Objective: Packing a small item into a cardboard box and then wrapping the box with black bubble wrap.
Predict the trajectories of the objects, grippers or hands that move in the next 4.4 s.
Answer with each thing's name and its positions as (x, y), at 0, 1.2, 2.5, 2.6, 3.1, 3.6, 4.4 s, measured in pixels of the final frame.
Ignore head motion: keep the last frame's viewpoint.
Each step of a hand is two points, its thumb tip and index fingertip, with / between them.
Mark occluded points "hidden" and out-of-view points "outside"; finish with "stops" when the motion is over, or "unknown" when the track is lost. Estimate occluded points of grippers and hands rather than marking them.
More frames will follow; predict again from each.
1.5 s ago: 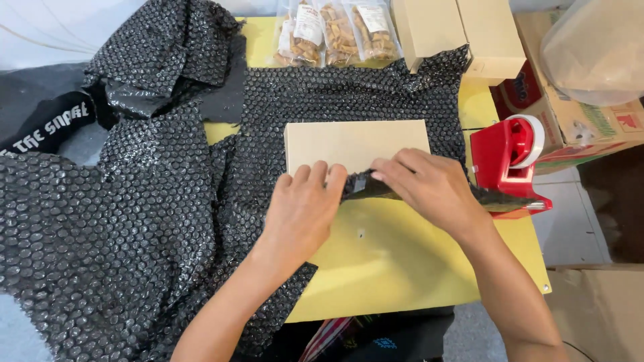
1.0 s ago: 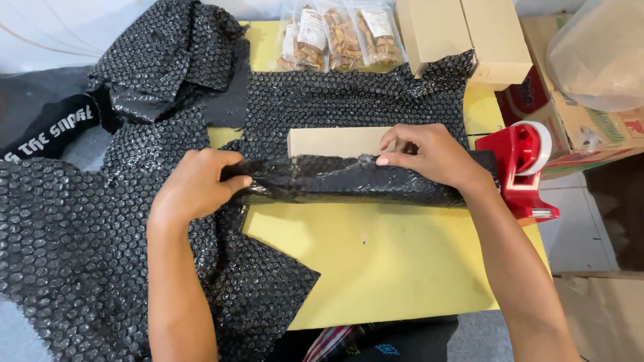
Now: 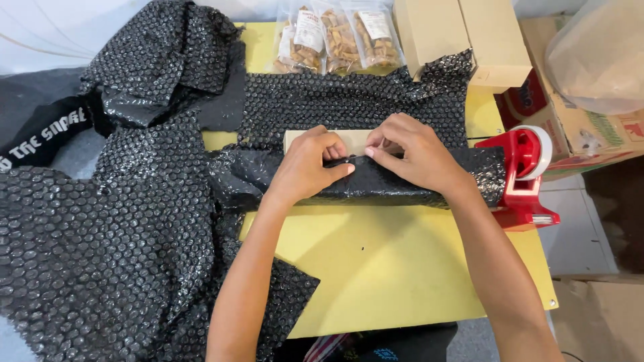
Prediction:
left hand: (348, 171)/(341, 157) (349, 165)/(349, 159) (352, 157)/(353, 163) (352, 157)/(353, 163) (355, 160)/(358, 161) stops
right hand: (369, 150)/(371, 149) (366, 148)/(366, 143) (373, 148)/(370, 143) (374, 146)/(370, 141) (372, 143)/(371, 140) (357, 166)/(366, 162) (362, 154)/(367, 158)

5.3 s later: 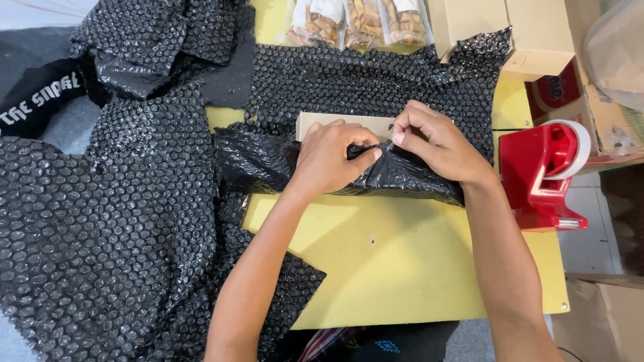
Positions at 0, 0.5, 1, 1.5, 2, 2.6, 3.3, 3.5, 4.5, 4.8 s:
black bubble wrap sheet: (370, 155) (371, 155) (372, 155) (379, 156) (385, 151) (396, 147) (391, 146) (389, 147) (385, 154) (379, 155)
small scrap of clear tape: (390, 132) (418, 123) (410, 113) (453, 154) (501, 217) (499, 220) (498, 221) (500, 221) hidden hidden
left hand: (371, 154)/(374, 150) (373, 156)/(372, 152) (372, 157)/(372, 153) (377, 156)/(372, 154) (379, 153)/(375, 155) (379, 154)/(378, 150) (382, 153)/(380, 149) (380, 153)/(375, 151) (376, 150)/(351, 148) (328, 124)/(292, 134)
right hand: (394, 136)/(397, 142) (415, 119)/(423, 127) (419, 110)/(419, 102) (466, 149)/(472, 143) (513, 220)/(523, 215) (506, 224)/(512, 221) (506, 227)/(502, 225) (523, 242)/(508, 218) (406, 150)/(406, 118) (409, 146)/(410, 117)

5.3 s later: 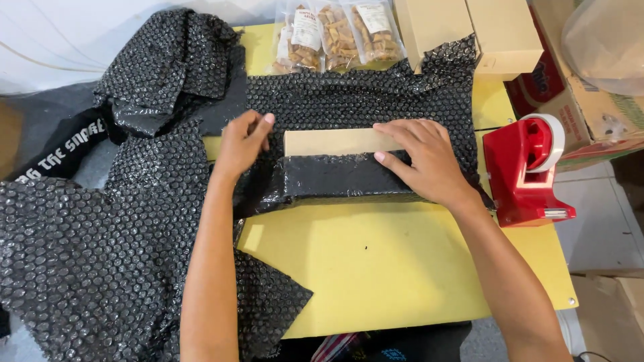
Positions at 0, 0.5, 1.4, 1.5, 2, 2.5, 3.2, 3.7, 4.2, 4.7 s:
tan cardboard box: (354, 154) (359, 151) (364, 178) (364, 177) (370, 172) (384, 169) (357, 166) (351, 168) stops
black bubble wrap sheet: (352, 164) (359, 166) (362, 186) (361, 183) (367, 168) (368, 164) (352, 160) (353, 160) (351, 164) (354, 166)
left hand: (271, 119)/(270, 135) (363, 208)/(373, 154) (324, 227)/(358, 169) (328, 217)/(357, 165) (351, 132)/(335, 97) (358, 206)/(382, 131) (284, 120)/(293, 136) (299, 137)/(306, 125) (311, 112)/(324, 120) (336, 159)/(349, 141)
right hand: (376, 154)/(376, 127) (376, 153)/(377, 126) (418, 221)/(393, 176) (417, 209)/(392, 170) (411, 172)/(391, 154) (421, 169)/(435, 112) (371, 203)/(365, 134) (372, 205)/(366, 136) (368, 207)/(360, 138) (372, 211)/(364, 142)

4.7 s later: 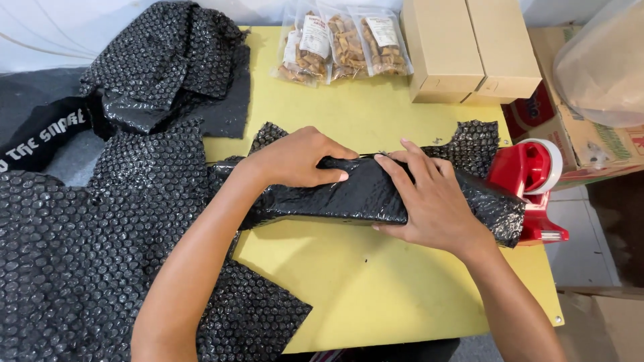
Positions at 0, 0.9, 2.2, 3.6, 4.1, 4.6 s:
tan cardboard box: (360, 187) (360, 190) (383, 180) (352, 182) (354, 189) (365, 191)
black bubble wrap sheet: (364, 183) (360, 181) (399, 183) (385, 215) (368, 216) (368, 213)
left hand: (348, 176)/(361, 157) (342, 129)/(340, 135) (337, 183)/(350, 196) (282, 161)/(279, 128) (292, 153)/(299, 134) (344, 236)/(317, 149)
right hand: (378, 229)/(377, 160) (377, 226)/(371, 159) (385, 267)/(369, 223) (395, 213)/(404, 165) (356, 203)/(380, 154) (363, 212)/(394, 154)

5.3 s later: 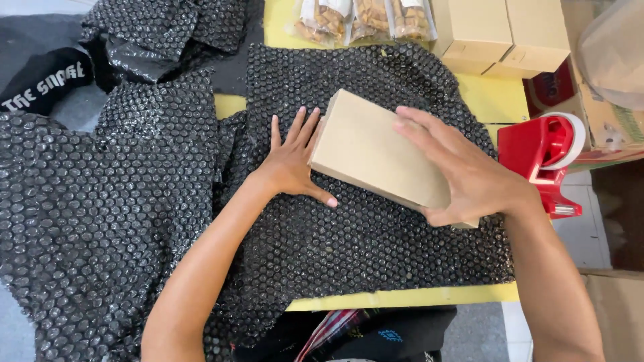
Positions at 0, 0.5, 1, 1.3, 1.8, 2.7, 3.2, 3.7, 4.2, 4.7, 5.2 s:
tan cardboard box: (387, 157) (395, 169) (395, 179) (397, 190) (402, 187) (400, 167) (396, 160) (396, 160) (396, 160) (396, 160) (392, 154)
black bubble wrap sheet: (372, 181) (374, 184) (374, 184) (374, 184) (374, 184) (379, 176) (380, 143) (377, 132) (373, 125) stops
left hand: (336, 207)/(324, 118) (327, 212)/(328, 105) (310, 210)/(327, 124) (303, 175)/(333, 130) (384, 225)/(407, 140) (367, 211)/(397, 135) (416, 274)/(387, 219) (345, 196)/(356, 189) (346, 175)/(333, 179) (343, 167)/(324, 168) (342, 163)/(316, 161)
right hand: (424, 215)/(393, 125) (409, 225)/(368, 148) (418, 225)/(368, 168) (422, 232)/(366, 180) (402, 227)/(385, 170) (386, 283)/(389, 252) (411, 228)/(412, 221) (447, 203)/(445, 195) (448, 169)/(448, 165) (463, 128)/(474, 127) (394, 160)/(399, 122)

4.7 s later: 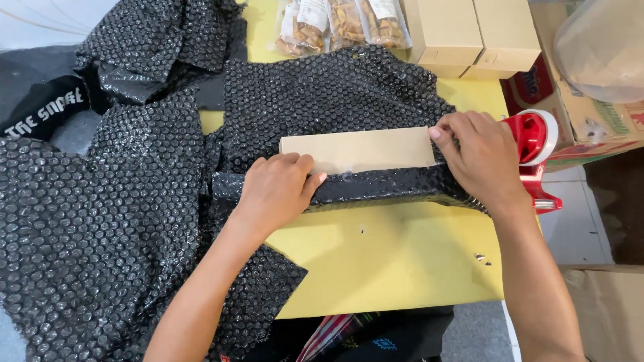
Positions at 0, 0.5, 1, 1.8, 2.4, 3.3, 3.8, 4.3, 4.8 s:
tan cardboard box: (357, 161) (358, 160) (355, 160) (360, 156) (369, 162) (376, 156) (369, 147) (365, 149) (367, 152)
black bubble wrap sheet: (347, 133) (349, 132) (348, 133) (350, 128) (354, 140) (355, 146) (354, 141) (361, 142) (360, 141)
left hand: (320, 175)/(303, 177) (317, 171)/(292, 170) (342, 182)/(331, 147) (363, 216)/(385, 171) (338, 202)/(369, 164) (355, 191)/(371, 117) (361, 181)/(367, 106) (331, 121)/(315, 76) (355, 115)/(362, 112)
right hand: (432, 132)/(443, 130) (367, 166)/(372, 129) (367, 162)/(372, 132) (390, 195)/(383, 158) (410, 204)/(389, 165) (413, 146)/(391, 124) (367, 193)/(378, 117) (375, 192)/(378, 118) (424, 107)/(424, 91)

